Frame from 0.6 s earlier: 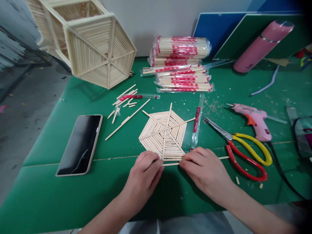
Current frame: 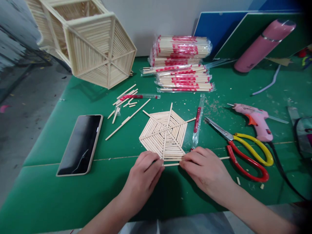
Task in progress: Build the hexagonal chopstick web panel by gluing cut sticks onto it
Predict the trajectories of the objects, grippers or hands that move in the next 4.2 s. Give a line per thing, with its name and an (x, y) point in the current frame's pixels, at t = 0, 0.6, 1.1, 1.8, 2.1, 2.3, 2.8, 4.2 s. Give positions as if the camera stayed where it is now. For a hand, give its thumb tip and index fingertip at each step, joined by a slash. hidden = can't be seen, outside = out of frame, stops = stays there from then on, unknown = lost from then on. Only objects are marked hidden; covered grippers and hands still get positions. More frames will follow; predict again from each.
wooden chopstick: (182, 163) (182, 164) (182, 163) (192, 162) (192, 162) (192, 161) (186, 160) (182, 162)
left hand: (161, 167)/(167, 165) (160, 168)/(166, 163) (161, 167)/(167, 168) (161, 166)/(167, 168) (161, 165)/(167, 168) (162, 165)/(168, 169) (155, 164)/(161, 166) (152, 165)/(160, 169)
right hand: (185, 165)/(180, 167) (184, 164)/(182, 168) (185, 165)/(180, 167) (200, 162)/(196, 163) (199, 161)/(195, 162) (198, 161)/(195, 162) (192, 159)/(189, 161) (186, 161)/(185, 164)

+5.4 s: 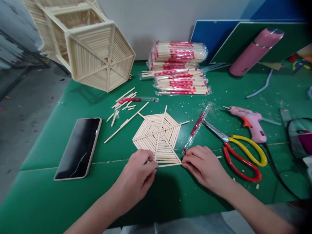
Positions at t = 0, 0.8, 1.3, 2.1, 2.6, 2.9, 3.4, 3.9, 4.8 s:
red and yellow scissors: (233, 146) (233, 146) (233, 146) (233, 146) (233, 146) (233, 146) (232, 145) (246, 149) (198, 157)
wooden chopstick: (181, 164) (181, 163) (181, 163) (183, 162) (185, 163) (188, 163) (186, 123) (174, 116) (178, 118)
left hand: (152, 168)/(157, 173) (166, 167)/(167, 172) (168, 166)/(168, 172) (178, 163)/(178, 169) (182, 164)/(181, 168) (184, 164)/(187, 165) (166, 139)/(170, 139) (164, 132)/(165, 131) (164, 137)/(166, 138)
right hand: (185, 163)/(183, 165) (186, 163)/(184, 165) (186, 163)/(183, 164) (185, 161)/(184, 163) (189, 161)/(187, 163) (192, 162)/(190, 163) (248, 157)/(245, 146) (256, 160)/(255, 157) (201, 181)/(199, 153)

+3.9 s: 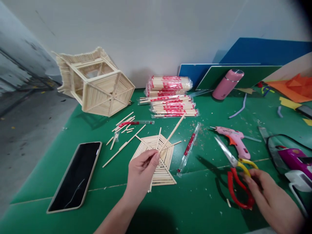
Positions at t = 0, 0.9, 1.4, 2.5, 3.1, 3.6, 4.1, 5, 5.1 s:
red and yellow scissors: (236, 168) (193, 178) (190, 179) (195, 188) (197, 189) (196, 190) (192, 187) (195, 187) (195, 187)
wooden chopstick: (168, 140) (171, 143) (177, 149) (187, 161) (190, 162) (190, 163) (183, 155) (187, 160) (185, 159)
left hand: (160, 156)/(161, 154) (160, 160)/(161, 161) (162, 164)/(166, 169) (168, 174)/(171, 181) (172, 175)/(176, 182) (170, 177)/(171, 182) (165, 172)/(168, 175) (169, 178)/(171, 181) (168, 177)/(170, 178)
right hand: (246, 178)/(246, 175) (196, 204)/(194, 174) (193, 207)/(191, 177) (192, 206)/(190, 185) (194, 204)/(195, 191) (194, 202)/(195, 194) (186, 201)/(191, 190) (188, 205)/(195, 191) (190, 202)/(195, 192)

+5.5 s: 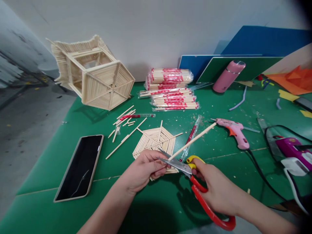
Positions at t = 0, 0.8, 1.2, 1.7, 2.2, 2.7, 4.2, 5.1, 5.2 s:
red and yellow scissors: (194, 175) (197, 174) (195, 175) (196, 174) (195, 171) (196, 176) (210, 144) (219, 147) (219, 147)
wooden chopstick: (185, 146) (188, 147) (186, 145) (187, 146) (185, 143) (186, 147) (184, 146) (146, 141) (148, 144)
left hand: (168, 163)/(168, 165) (173, 165)/(174, 172) (173, 163)/(175, 167) (175, 165)/(178, 169) (175, 159)/(176, 162) (174, 166)/(175, 171) (169, 157)/(172, 158) (150, 146)/(153, 149) (149, 145)/(152, 145)
right hand: (193, 188)/(192, 179) (192, 193)/(198, 178) (196, 187)/(195, 181) (190, 191)/(195, 176) (192, 182)/(195, 175) (196, 187)/(197, 181) (215, 157)/(212, 146) (184, 153)/(188, 164) (192, 139)/(188, 143)

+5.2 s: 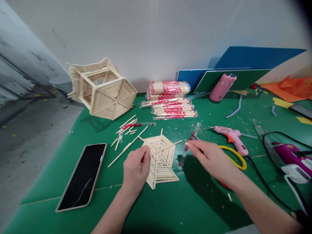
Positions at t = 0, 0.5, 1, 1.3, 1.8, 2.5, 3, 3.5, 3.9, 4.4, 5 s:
wooden chopstick: (149, 151) (155, 168) (163, 186) (165, 187) (166, 187) (168, 184) (170, 186) (169, 184) (168, 184) (170, 182) (166, 184)
left hand: (150, 151)/(153, 152) (162, 179)/(166, 174) (159, 189)/(163, 187) (150, 192)/(154, 174) (154, 191)/(156, 176) (160, 187)/(162, 188) (160, 190)/(160, 192) (158, 188)/(162, 188) (152, 189)/(158, 185) (156, 189)/(163, 185) (155, 188)/(162, 183)
right hand: (190, 145)/(186, 150) (175, 147)/(169, 145) (168, 190)/(164, 186) (179, 191)/(175, 191) (177, 186)/(173, 186) (177, 185)/(174, 182) (183, 185)/(181, 183) (183, 183)/(181, 184) (185, 184)/(181, 183) (184, 185)/(180, 181) (176, 181)/(173, 183)

